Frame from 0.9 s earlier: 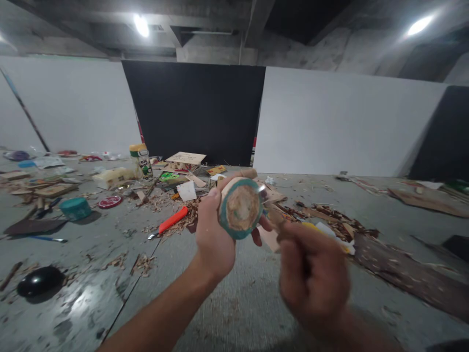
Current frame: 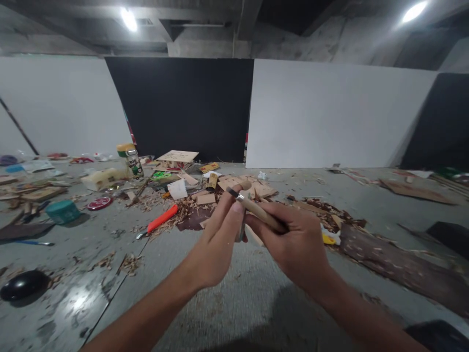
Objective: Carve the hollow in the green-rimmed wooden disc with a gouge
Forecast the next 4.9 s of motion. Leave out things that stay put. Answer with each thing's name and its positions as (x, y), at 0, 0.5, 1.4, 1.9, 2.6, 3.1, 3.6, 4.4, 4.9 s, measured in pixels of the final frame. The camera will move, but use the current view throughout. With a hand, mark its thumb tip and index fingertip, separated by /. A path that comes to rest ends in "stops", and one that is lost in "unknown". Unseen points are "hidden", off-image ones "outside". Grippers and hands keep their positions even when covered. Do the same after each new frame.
green-rimmed wooden disc: (241, 227) (245, 230) (207, 192) (205, 197) (202, 197) stops
wooden-handled gouge: (258, 211) (258, 208) (260, 210) (255, 209) (237, 214) (235, 214) (239, 214) (233, 215) (234, 217)
left hand: (239, 201)/(247, 188) (245, 205)/(256, 194) (193, 173)/(219, 169) (192, 174)/(217, 172) (187, 180)/(204, 158) (195, 182)/(210, 159) (193, 182)/(215, 166) (193, 183)/(213, 164) (191, 183)/(209, 165)
right hand: (248, 217)/(245, 225) (253, 215)/(248, 215) (258, 216)/(238, 196) (250, 216)/(240, 201) (239, 220)/(247, 244) (237, 218)/(244, 246) (241, 223)/(251, 246) (237, 216)/(250, 248) (234, 215)/(243, 245)

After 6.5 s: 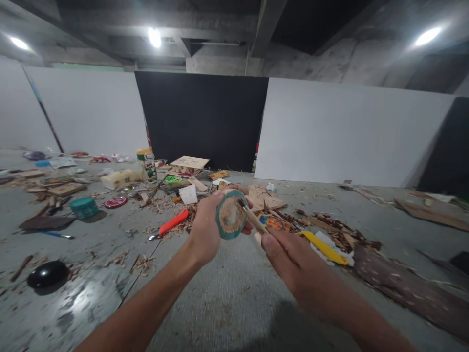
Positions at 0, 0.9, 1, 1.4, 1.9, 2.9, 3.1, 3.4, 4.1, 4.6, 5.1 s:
green-rimmed wooden disc: (232, 214) (233, 218) (233, 219) (232, 217) (233, 219) (230, 208) (231, 208) (228, 207) (226, 211) (224, 206) (225, 206)
left hand: (226, 190)/(245, 184) (232, 194)/(253, 195) (232, 194)/(253, 197) (230, 191)/(254, 197) (232, 191)/(258, 196) (225, 188)/(243, 187) (228, 188)/(243, 186) (226, 184)/(239, 188) (223, 192)/(236, 191) stops
right hand: (261, 234)/(269, 259) (262, 237)/(273, 258) (262, 238)/(273, 257) (260, 235)/(271, 259) (259, 235)/(272, 271) (266, 227)/(278, 252) (263, 226)/(274, 253) (262, 221)/(260, 243) (258, 233)/(249, 225) (262, 233)/(254, 214) (263, 235)/(254, 216)

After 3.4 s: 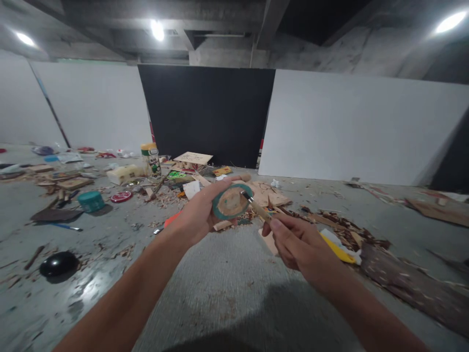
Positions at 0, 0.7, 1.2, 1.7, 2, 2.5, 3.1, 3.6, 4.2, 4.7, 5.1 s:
green-rimmed wooden disc: (232, 202) (231, 206) (229, 202) (229, 201) (231, 201) (230, 200) (228, 202) (230, 205) (238, 211) (234, 202) (230, 205)
wooden-handled gouge: (265, 216) (273, 225) (274, 225) (274, 226) (274, 226) (276, 224) (276, 227) (279, 223) (281, 230) (292, 220) (279, 218)
left hand: (231, 179)/(244, 183) (228, 187)/(241, 187) (230, 186)/(243, 186) (229, 185)/(242, 187) (231, 188)/(242, 187) (229, 185)/(241, 185) (232, 187)/(243, 185) (234, 189)/(248, 186) (242, 193)/(256, 190) (254, 209)/(254, 189) (224, 182)/(247, 180)
right hand: (268, 217)/(265, 239) (263, 229)/(254, 221) (267, 229)/(259, 210) (269, 231)/(260, 211) (268, 231)/(259, 213) (272, 229)/(262, 213) (270, 232)/(260, 215) (274, 230)/(264, 217) (275, 236)/(264, 220) (283, 225)/(278, 218) (278, 226)/(270, 217)

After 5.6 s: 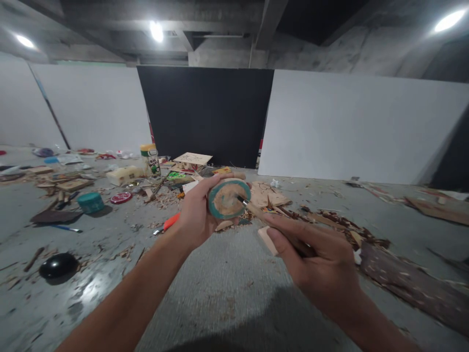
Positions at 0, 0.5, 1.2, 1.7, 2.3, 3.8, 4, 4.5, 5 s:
green-rimmed wooden disc: (229, 199) (244, 216) (250, 224) (249, 224) (247, 228) (256, 222) (256, 223) (253, 220) (246, 215)
wooden-handled gouge: (276, 225) (302, 230) (310, 231) (316, 235) (317, 236) (307, 251) (309, 256) (299, 234) (323, 242)
left hand: (222, 176)/(241, 174) (242, 191)/(261, 195) (250, 197)/(274, 206) (246, 198)/(274, 206) (249, 202)/(281, 210) (251, 199)/(276, 187) (248, 204)/(269, 188) (239, 196)/(268, 186) (234, 192)/(262, 183)
right hand: (273, 230)/(261, 219) (288, 228)/(279, 226) (284, 219)/(275, 224) (290, 217)/(279, 222) (287, 221)/(280, 225) (291, 225)/(281, 225) (293, 232)/(281, 231) (298, 214)/(283, 215) (291, 222)/(282, 215)

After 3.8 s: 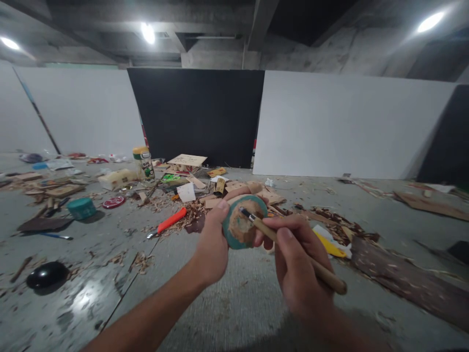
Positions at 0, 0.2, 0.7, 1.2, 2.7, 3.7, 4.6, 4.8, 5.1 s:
green-rimmed wooden disc: (244, 222) (244, 223) (240, 220) (235, 216) (246, 222) (238, 245) (243, 239) (241, 243) (240, 239)
wooden-handled gouge: (292, 248) (293, 254) (284, 232) (305, 239) (312, 222) (306, 256) (301, 260) (302, 254) (303, 263)
left hand: (237, 199)/(263, 187) (235, 205)/(256, 188) (226, 198)/(255, 186) (222, 193)/(251, 183) (234, 192)/(271, 196) (243, 207)/(274, 242) (244, 203)/(267, 234) (250, 205)/(270, 237) (245, 202)/(261, 233)
right hand: (277, 224)/(267, 225) (279, 231)/(267, 230) (282, 213)/(268, 214) (276, 220)/(267, 214) (299, 207)/(291, 215) (292, 245)/(289, 264) (285, 241)/(289, 260) (286, 238)/(294, 253) (285, 255)/(282, 267)

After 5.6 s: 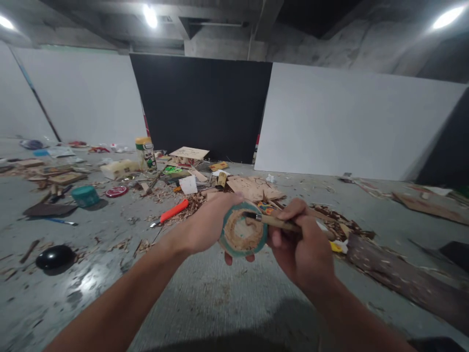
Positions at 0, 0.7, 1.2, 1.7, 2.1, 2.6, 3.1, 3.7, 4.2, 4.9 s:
green-rimmed wooden disc: (243, 230) (240, 224) (240, 224) (239, 224) (240, 226) (244, 228) (240, 231) (248, 215) (251, 209) (247, 214)
wooden-handled gouge: (284, 226) (309, 240) (305, 239) (305, 239) (306, 243) (294, 257) (297, 248) (301, 228) (315, 237) (305, 250)
left hand: (253, 194)/(269, 218) (245, 193)/(268, 209) (243, 190)/(268, 214) (244, 191)/(265, 212) (247, 193)/(263, 223) (245, 204)/(261, 221) (249, 203)/(260, 226) (240, 184)/(269, 195) (241, 190)/(272, 184) (240, 190)/(264, 196)
right hand: (287, 218)/(287, 221) (297, 229)/(295, 239) (295, 229)/(293, 232) (295, 229)/(294, 230) (297, 235)/(289, 238) (282, 245)/(286, 253) (285, 241)/(291, 246) (295, 221)/(299, 222) (300, 226)/(304, 227) (290, 238)/(292, 243)

